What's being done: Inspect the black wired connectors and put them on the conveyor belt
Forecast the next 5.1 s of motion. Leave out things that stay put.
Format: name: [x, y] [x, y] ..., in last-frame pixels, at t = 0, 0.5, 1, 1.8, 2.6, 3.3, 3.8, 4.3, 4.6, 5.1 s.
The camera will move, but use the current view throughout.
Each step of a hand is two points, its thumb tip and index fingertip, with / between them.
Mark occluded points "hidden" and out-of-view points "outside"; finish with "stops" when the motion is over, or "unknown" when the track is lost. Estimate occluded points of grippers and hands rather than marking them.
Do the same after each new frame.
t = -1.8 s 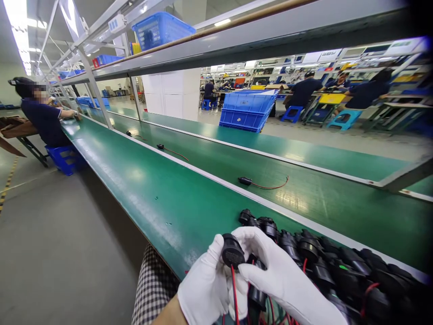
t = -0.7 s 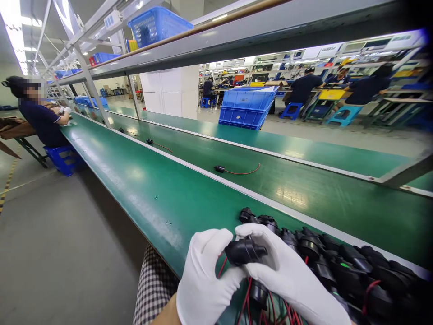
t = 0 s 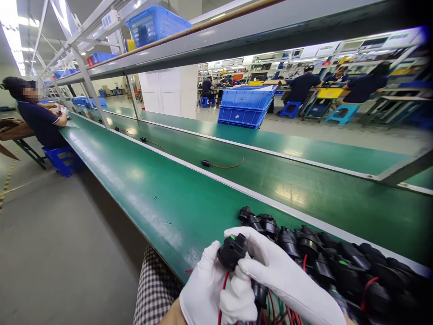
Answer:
black connector with red wire: [232, 251] [266, 238] [342, 191] [204, 154] stops
black connector with red wire: hidden hidden [252, 243] [252, 243] [252, 241] [236, 239] [235, 258] [236, 249] [241, 254] [258, 263]
left hand: [219, 238]/[238, 274] [220, 243]/[239, 258] [209, 253]/[209, 242] [208, 251]/[211, 247] [218, 252]/[225, 251] [231, 245]/[243, 242] [239, 266]/[246, 257] [224, 239]/[247, 255] [244, 260]/[251, 251] [251, 276]/[247, 245]
right hand: [235, 260]/[225, 241] [256, 232]/[250, 225] [321, 191]/[325, 189] [257, 230]/[251, 209] [249, 246]/[258, 235] [244, 241]/[243, 228] [248, 258]/[239, 244] [248, 266]/[236, 253] [250, 266]/[237, 236] [249, 267]/[241, 242]

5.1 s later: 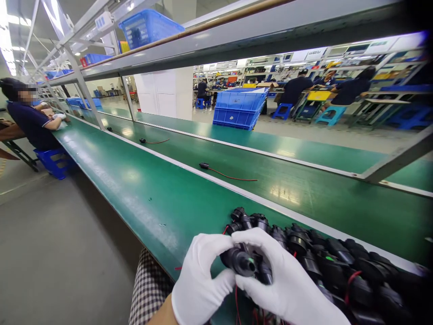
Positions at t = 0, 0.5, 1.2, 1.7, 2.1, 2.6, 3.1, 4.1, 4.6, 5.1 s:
black connector with red wire: [239, 261] [223, 248] [247, 244] [331, 148] [302, 198] [212, 169] stops
black connector with red wire: [232, 251] [232, 251] [232, 251] [232, 251] [232, 251] [231, 250] [219, 247] [222, 259] [228, 251] [216, 246]
left hand: [241, 275]/[237, 245] [206, 239]/[236, 262] [211, 245]/[233, 261] [201, 247]/[203, 243] [202, 248]/[205, 245] [199, 249]/[204, 245] [211, 243]/[230, 256] [234, 270]/[224, 246] [228, 265]/[215, 239] [207, 241]/[228, 255]
right hand: [239, 266]/[232, 242] [235, 252]/[229, 247] [235, 243]/[231, 240] [322, 155]/[327, 154] [291, 196]/[296, 193] [233, 266]/[230, 243] [223, 261]/[214, 225] [239, 273]/[229, 234] [234, 259]/[227, 243] [227, 244]/[224, 242]

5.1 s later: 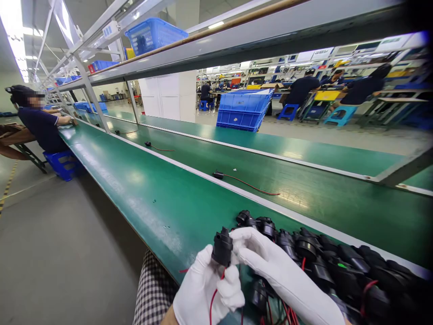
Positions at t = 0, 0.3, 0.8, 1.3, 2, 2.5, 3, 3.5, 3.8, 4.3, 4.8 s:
black connector with red wire: [222, 247] [228, 259] outside [314, 151] [201, 163] stops
black connector with red wire: [253, 225] [253, 225] [253, 225] [253, 225] [240, 217] [234, 257] [232, 261] [236, 264] [229, 251] [226, 247] [226, 239]
left hand: [212, 243]/[234, 259] [222, 251]/[236, 281] [185, 231]/[185, 225] [194, 235]/[193, 229] [206, 232]/[211, 228] [236, 273]/[239, 250] [235, 266]/[246, 256] [239, 271]/[250, 262] [222, 244]/[242, 252] [212, 231]/[239, 247] [218, 230]/[235, 239]
right hand: [233, 247]/[229, 245] [229, 266]/[228, 266] [394, 154]/[404, 146] unknown

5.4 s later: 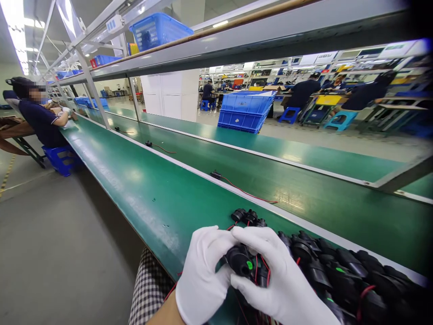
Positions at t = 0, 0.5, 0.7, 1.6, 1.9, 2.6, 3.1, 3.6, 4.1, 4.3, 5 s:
black connector with red wire: hidden [240, 247] [229, 238] outside [336, 195] [220, 168] stops
black connector with red wire: hidden hidden hidden [227, 255] [227, 255] [223, 253] [219, 251] [227, 243] [222, 240] [219, 250] [232, 251]
left hand: [235, 263]/[242, 237] [243, 263]/[230, 235] [231, 246]/[239, 247] [191, 242]/[189, 232] [195, 245]/[193, 236] [196, 248]/[201, 243] [215, 249]/[229, 246] [216, 235]/[236, 254] [219, 242]/[234, 247] [227, 257]/[216, 234] [231, 263]/[220, 238]
right hand: [236, 267]/[233, 234] [242, 247]/[240, 230] [248, 244]/[237, 231] [383, 141]/[399, 134] [319, 194]/[326, 193] [226, 266]/[215, 243] [228, 266]/[211, 231] [233, 256]/[221, 226] [226, 251]/[221, 223] [243, 254]/[233, 224] [232, 254]/[228, 236]

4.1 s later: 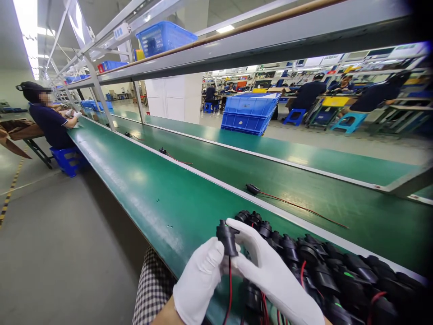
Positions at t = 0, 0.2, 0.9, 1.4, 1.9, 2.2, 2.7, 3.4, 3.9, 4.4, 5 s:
black connector with red wire: [227, 239] [224, 248] [237, 248] [230, 249] [309, 204] [383, 175] [358, 185] [293, 210] stops
black connector with red wire: [242, 217] [242, 217] [242, 217] [242, 217] [242, 217] [242, 217] [242, 217] [228, 231] [229, 250] [226, 246] [240, 262]
left hand: [224, 242]/[239, 248] [232, 257]/[220, 234] [236, 263]/[225, 239] [213, 240]/[236, 273] [203, 240]/[210, 239] [196, 242]/[197, 235] [199, 243]/[200, 237] [207, 232]/[220, 230] [221, 240]/[242, 246] [229, 248]/[231, 241] [236, 275]/[232, 242]
right hand: [231, 251]/[225, 224] [248, 254]/[238, 224] [237, 254]/[232, 237] [235, 252]/[221, 238] [304, 209]/[302, 198] [373, 179]/[376, 178] [290, 204]/[293, 202] [230, 236]/[228, 215] [236, 265]/[222, 242] [240, 259]/[233, 229] [241, 269]/[231, 236]

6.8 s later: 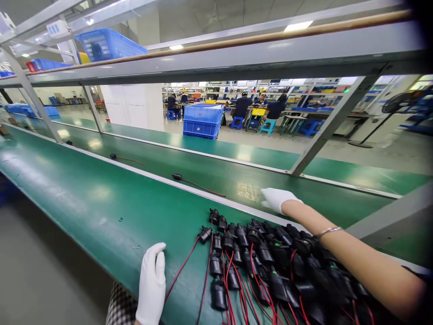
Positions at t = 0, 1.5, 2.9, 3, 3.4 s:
black connector with red wire: [205, 235] [181, 257] [187, 255] [183, 255] [175, 260]
left hand: [160, 255]/[163, 247] [168, 250]/[196, 251] [190, 272]/[177, 249] [187, 271]/[179, 252] [160, 255]/[184, 278]
right hand: [252, 188]/[255, 187] [188, 269]/[181, 245] [187, 253]/[184, 241] [187, 250]/[185, 250] [182, 259]/[184, 252]

